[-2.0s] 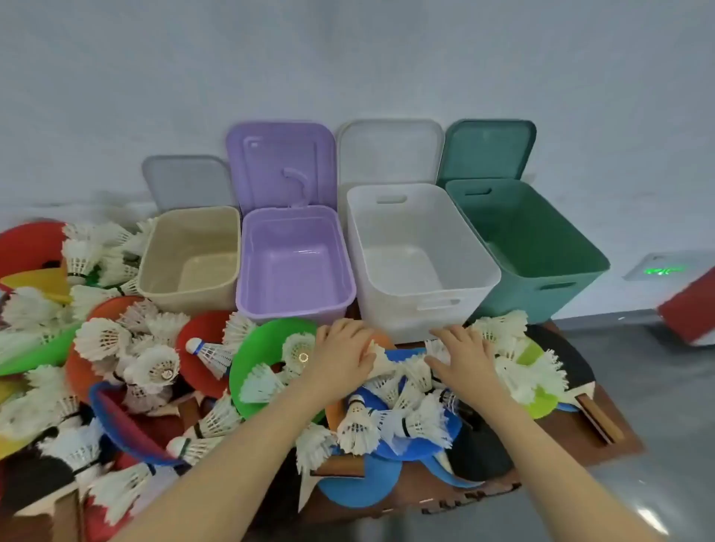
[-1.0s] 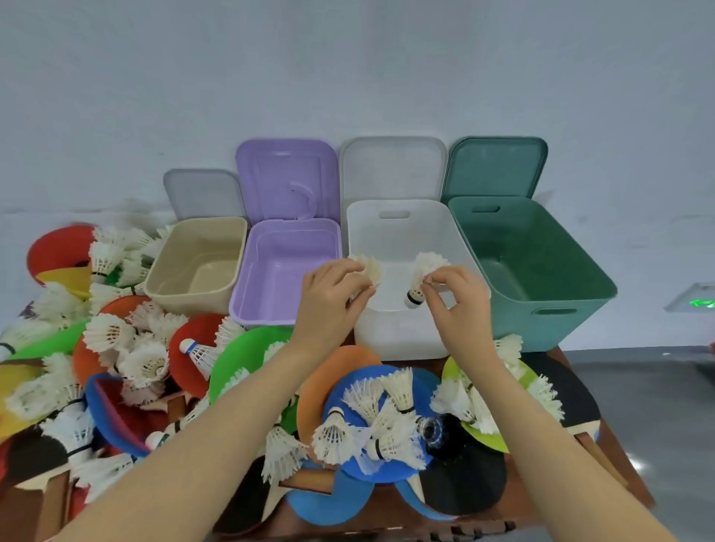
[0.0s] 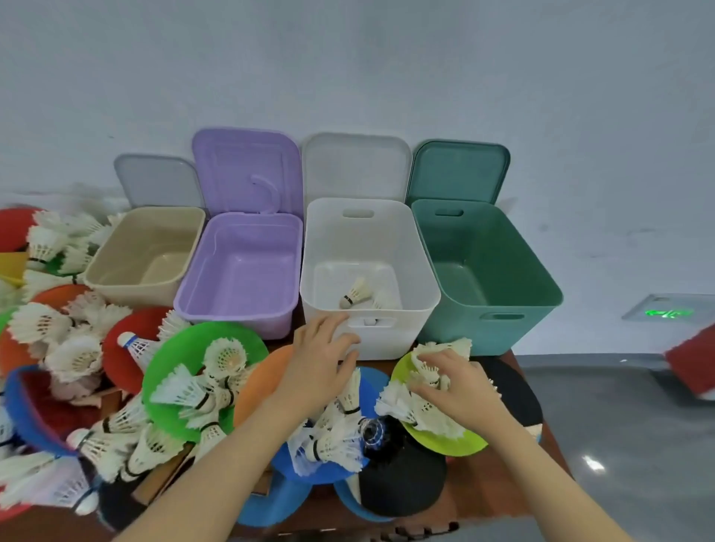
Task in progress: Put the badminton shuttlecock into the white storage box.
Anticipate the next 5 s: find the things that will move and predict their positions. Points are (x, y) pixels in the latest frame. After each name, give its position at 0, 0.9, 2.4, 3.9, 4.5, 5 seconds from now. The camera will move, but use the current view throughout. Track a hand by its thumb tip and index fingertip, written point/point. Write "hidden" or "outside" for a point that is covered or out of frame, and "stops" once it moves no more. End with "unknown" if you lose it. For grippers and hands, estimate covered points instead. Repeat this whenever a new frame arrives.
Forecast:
white feather shuttlecock: (336, 387) (379, 365) hidden hidden hidden hidden
white feather shuttlecock: (397, 401) (430, 357) hidden hidden hidden hidden
black shuttlecock: (380, 437) (380, 437) (380, 430) (389, 311) hidden hidden
white feather shuttlecock: (337, 445) (337, 445) (345, 444) (330, 301) hidden hidden
white feather shuttlecock: (280, 426) (280, 426) (280, 426) (280, 426) (298, 410) (307, 375)
left hand: (357, 352)/(358, 344) (399, 360)/(395, 365) (358, 462)/(353, 409) (316, 329)/(314, 308) (294, 395)/(296, 386) (299, 356)/(304, 351)
right hand: (408, 381)/(414, 356) (436, 375)/(443, 344) (394, 402)/(383, 404) (394, 321)/(387, 314) (339, 405)/(333, 406) (365, 379)/(362, 380)

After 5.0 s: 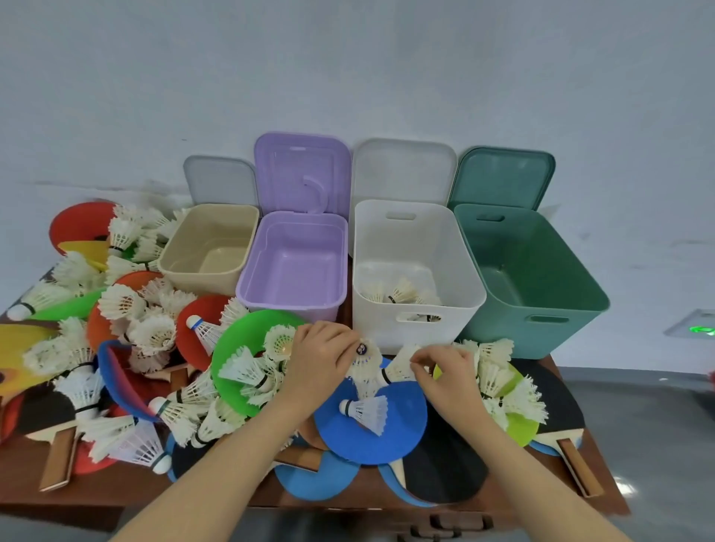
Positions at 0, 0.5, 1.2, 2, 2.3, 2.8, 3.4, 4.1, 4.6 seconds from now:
white feather shuttlecock: (363, 358) (399, 250) hidden hidden hidden hidden hidden hidden hidden
white feather shuttlecock: (399, 367) (442, 259) hidden hidden hidden hidden hidden hidden hidden
white plastic shuttlecock: (366, 412) (366, 412) (366, 412) (374, 403) (379, 401) (378, 405) (399, 256) hidden hidden
white feather shuttlecock: (368, 383) (368, 383) (368, 383) (390, 371) (413, 376) (429, 387) (444, 263) hidden hidden
left hand: (357, 340)/(359, 337) (386, 243)/(390, 240) (374, 310)/(376, 300) (381, 414)/(367, 387) (378, 396)/(374, 378) (379, 404)/(375, 377) (394, 273)/(383, 250) (441, 321)/(441, 309) (474, 364)/(470, 341)
right hand: (414, 367)/(412, 367) (456, 262)/(450, 263) (435, 333)/(431, 323) (403, 374)/(400, 376) (431, 381)/(427, 382) (444, 384)/(440, 389) (460, 266)/(456, 268) (497, 328)/(494, 320) (505, 375)/(502, 363)

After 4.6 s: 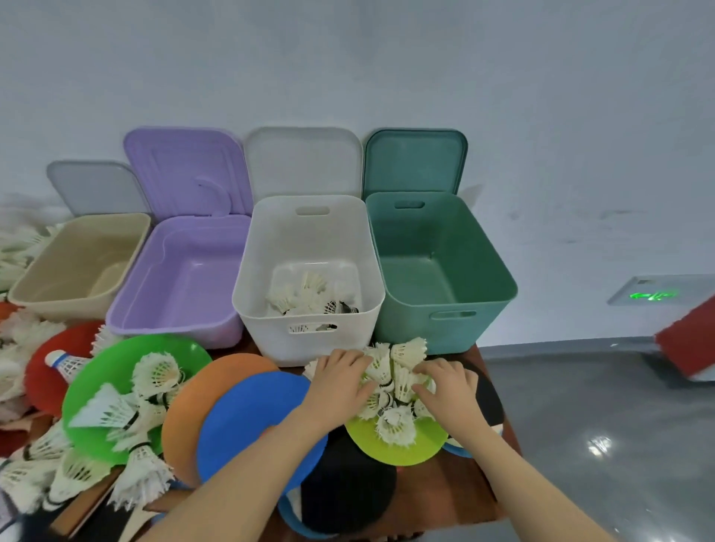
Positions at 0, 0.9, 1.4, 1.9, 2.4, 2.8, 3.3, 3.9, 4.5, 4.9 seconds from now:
white feather shuttlecock: (395, 425) (402, 423) (379, 346) (313, 278) hidden hidden hidden hidden hidden hidden
white feather shuttlecock: hidden (443, 393) (423, 326) (361, 277) hidden hidden hidden hidden hidden hidden
white feather shuttlecock: (371, 402) (371, 402) (371, 402) (371, 402) (371, 402) (377, 397) (376, 406) (365, 383) (314, 268) hidden
white feather shuttlecock: hidden hidden (411, 386) (411, 386) (411, 386) (408, 386) (409, 385) (414, 388) (362, 265) hidden
left hand: (376, 374)/(375, 348) (408, 411)/(405, 420) (374, 317)/(372, 314) (307, 260)/(302, 249) (358, 325)/(354, 317) (392, 399)/(368, 369) (391, 406)/(377, 377) (383, 390)/(367, 364) (321, 273)/(309, 254) (302, 279)/(294, 251)
right hand: (414, 380)/(413, 367) (448, 387)/(453, 399) (429, 322)/(429, 327) (357, 260)/(357, 253) (406, 326)/(404, 325) (417, 393)/(415, 381) (423, 390)/(433, 368) (423, 393)/(426, 394) (373, 272)/(376, 272) (352, 278)/(351, 270)

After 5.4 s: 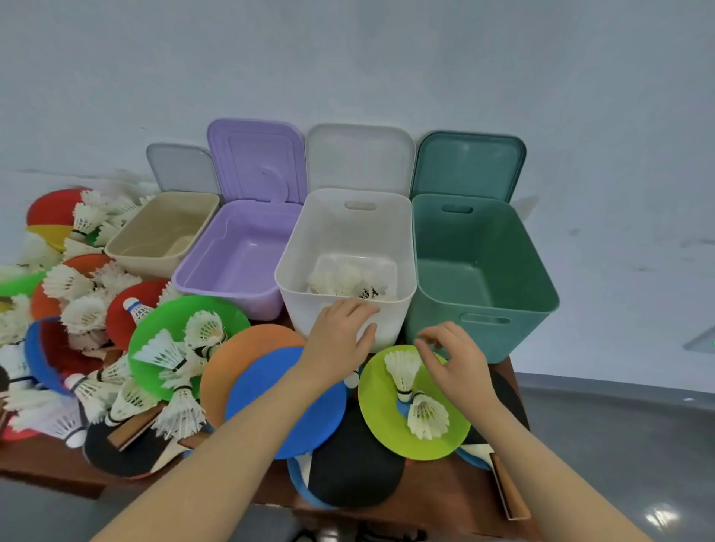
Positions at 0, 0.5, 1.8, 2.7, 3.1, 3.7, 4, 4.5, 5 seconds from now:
white feather shuttlecock: (403, 372) (411, 373) (369, 268) hidden hidden hidden hidden hidden hidden
white feather shuttlecock: (427, 415) (429, 408) (408, 273) hidden hidden hidden hidden hidden hidden
white feather shuttlecock: (352, 377) (352, 377) (352, 377) (352, 377) (347, 362) (313, 344) (260, 334) (240, 330) (231, 290)
white feather shuttlecock: (204, 332) (204, 332) (204, 332) (204, 332) (204, 332) (204, 332) (204, 332) (212, 324) (196, 276)
left hand: (373, 325)/(375, 311) (400, 386)/(404, 350) (363, 263)/(355, 263) (312, 309)/(309, 297) (306, 357)/(309, 339) (262, 349)/(267, 329) (221, 336)/(210, 310) (217, 336)/(218, 300) (200, 284)/(198, 259)
right hand: (416, 340)/(418, 340) (413, 404)/(433, 379) (397, 284)/(398, 262) (363, 313)/(361, 305) (353, 382)/(353, 349) (321, 365)/(326, 350) (270, 350)/(276, 337) (248, 344)/(258, 331) (245, 306)/(255, 293)

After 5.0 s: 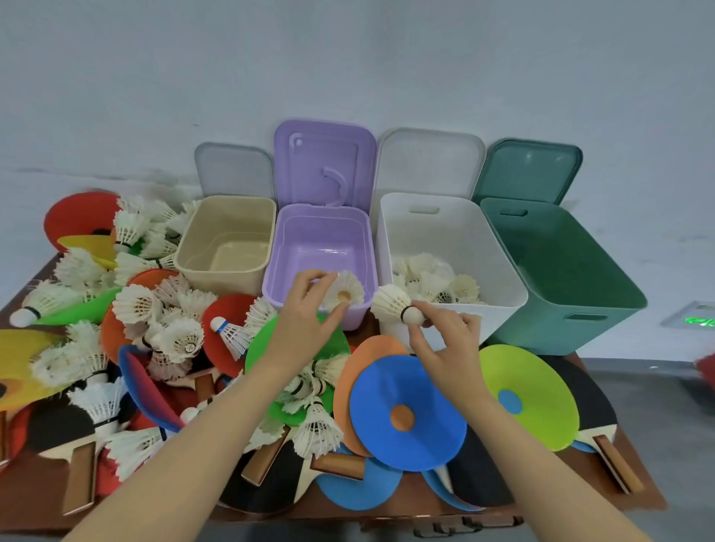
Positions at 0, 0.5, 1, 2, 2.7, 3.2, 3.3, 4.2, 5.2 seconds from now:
white feather shuttlecock: (395, 305) (461, 258) hidden hidden hidden hidden hidden hidden hidden
white feather shuttlecock: (342, 292) (415, 250) hidden hidden hidden hidden hidden hidden hidden
white plastic shuttlecock: hidden hidden hidden (280, 354) (417, 214) hidden hidden hidden hidden
white feather shuttlecock: (297, 391) (297, 391) (297, 391) (310, 370) (444, 237) hidden hidden hidden hidden
white feather shuttlecock: (316, 431) (316, 431) (316, 431) (316, 431) (316, 431) (316, 431) (316, 431) (316, 431) (296, 389)
left hand: (346, 300)/(335, 274) (417, 259)/(407, 225) (374, 273)/(361, 252) (278, 363)/(275, 363) (402, 221)/(403, 218) (420, 240)/(416, 230) (416, 245)/(407, 241) (307, 399)/(305, 376) (284, 368)/(287, 366)
right hand: (414, 321)/(411, 306) (467, 268)/(467, 249) (427, 288)/(417, 275) (319, 368)/(317, 384) (469, 237)/(461, 251) (480, 252)/(477, 247) (470, 258)/(464, 253) (325, 361)/(338, 339) (327, 372)/(334, 361)

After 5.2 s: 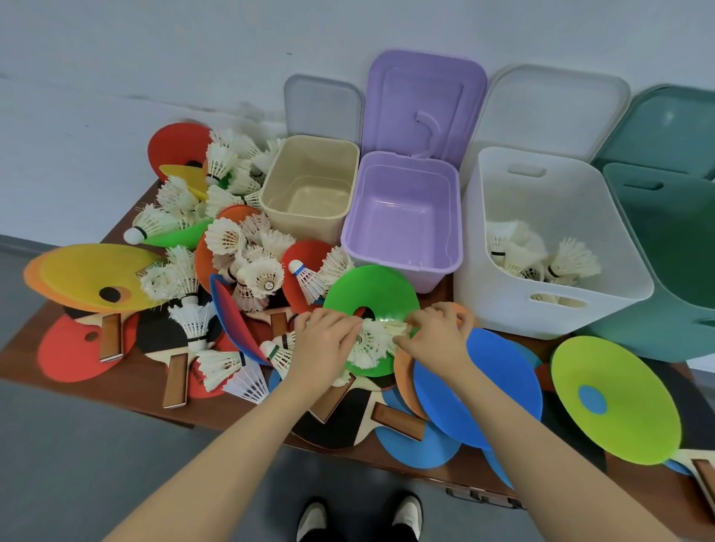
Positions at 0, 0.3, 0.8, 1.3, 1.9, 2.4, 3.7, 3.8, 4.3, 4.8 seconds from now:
white feather shuttlecock: (366, 344) (356, 333) (412, 256) (554, 203) hidden hidden hidden hidden hidden hidden
white feather shuttlecock: (394, 334) (391, 333) (451, 246) (584, 217) hidden hidden hidden hidden hidden hidden
white feather shuttlecock: (261, 276) (261, 276) (261, 276) (261, 276) (261, 276) hidden (268, 247) (281, 237) (462, 179) hidden
white feather shuttlecock: (336, 266) (336, 266) (336, 266) (336, 266) (336, 266) (336, 266) (336, 259) (352, 247) (532, 204) (562, 226)
left hand: (359, 322)/(360, 320) (343, 313)/(344, 313) (394, 234)/(394, 236) (541, 188)/(526, 199) (436, 231)/(429, 225) (282, 277)/(281, 256) (274, 251)/(270, 224) (288, 239)/(284, 213) (475, 186)/(465, 157) (518, 204)/(520, 168)
right hand: (398, 333)/(405, 324) (396, 326)/(394, 330) (470, 262)/(465, 260) (614, 222)/(606, 220) (512, 245)/(507, 235) (342, 283)/(343, 266) (349, 247)/(347, 247) (367, 236)/(364, 234) (560, 194)/(553, 192) (572, 220)/(581, 205)

